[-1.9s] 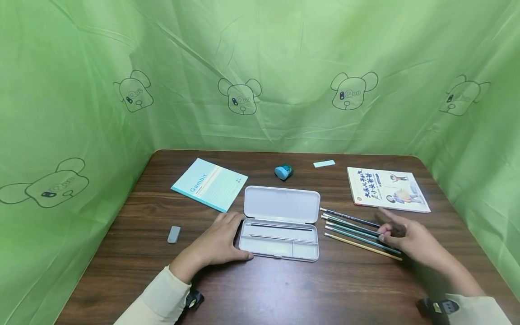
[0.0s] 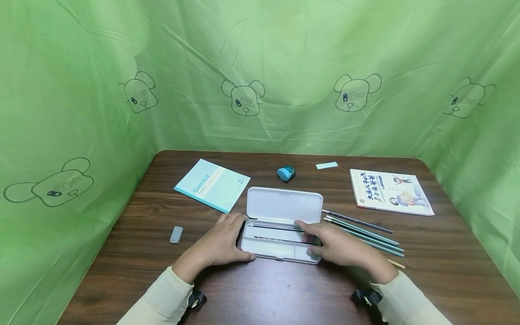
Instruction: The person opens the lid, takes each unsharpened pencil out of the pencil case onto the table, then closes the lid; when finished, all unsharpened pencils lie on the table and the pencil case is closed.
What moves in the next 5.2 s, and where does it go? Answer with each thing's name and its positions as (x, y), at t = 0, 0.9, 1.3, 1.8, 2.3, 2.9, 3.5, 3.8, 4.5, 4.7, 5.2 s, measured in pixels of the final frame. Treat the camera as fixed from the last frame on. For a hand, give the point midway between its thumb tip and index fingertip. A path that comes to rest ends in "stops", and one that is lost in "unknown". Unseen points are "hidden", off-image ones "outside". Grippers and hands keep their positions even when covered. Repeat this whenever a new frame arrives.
dark unsharpened pencil: (283, 240) (286, 238) (303, 230) (358, 220) (359, 225) stops
right hand: (299, 237) (304, 233) (331, 225) (385, 220) (385, 224) (383, 224) (351, 220) (323, 225) (304, 227) (303, 228) (300, 231)

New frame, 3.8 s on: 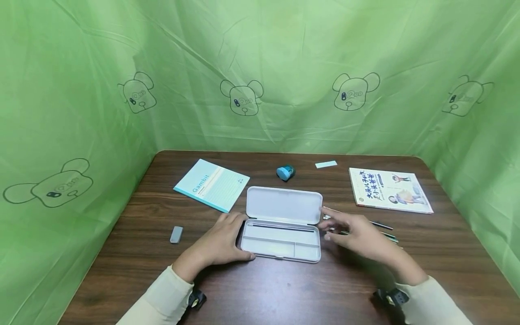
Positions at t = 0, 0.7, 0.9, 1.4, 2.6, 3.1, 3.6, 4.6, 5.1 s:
dark blue unsharpened pencil: (282, 227) (281, 228) (281, 229) (284, 233) (285, 228) (334, 218) (359, 217) stops
right hand: (322, 224) (303, 226) (302, 227) (300, 230) (307, 222) (357, 218) (387, 218) (379, 218) (327, 191)

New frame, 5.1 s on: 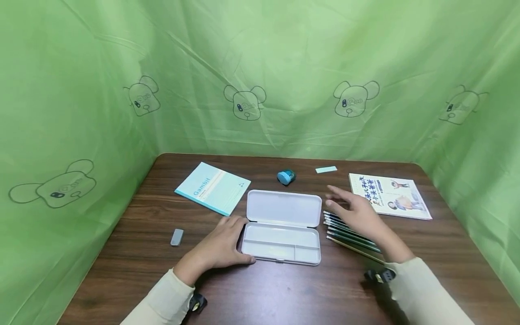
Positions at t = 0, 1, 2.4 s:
white hinged pencil case: (283, 234) (281, 244) (284, 245)
right hand: (328, 195) (296, 231) (294, 231)

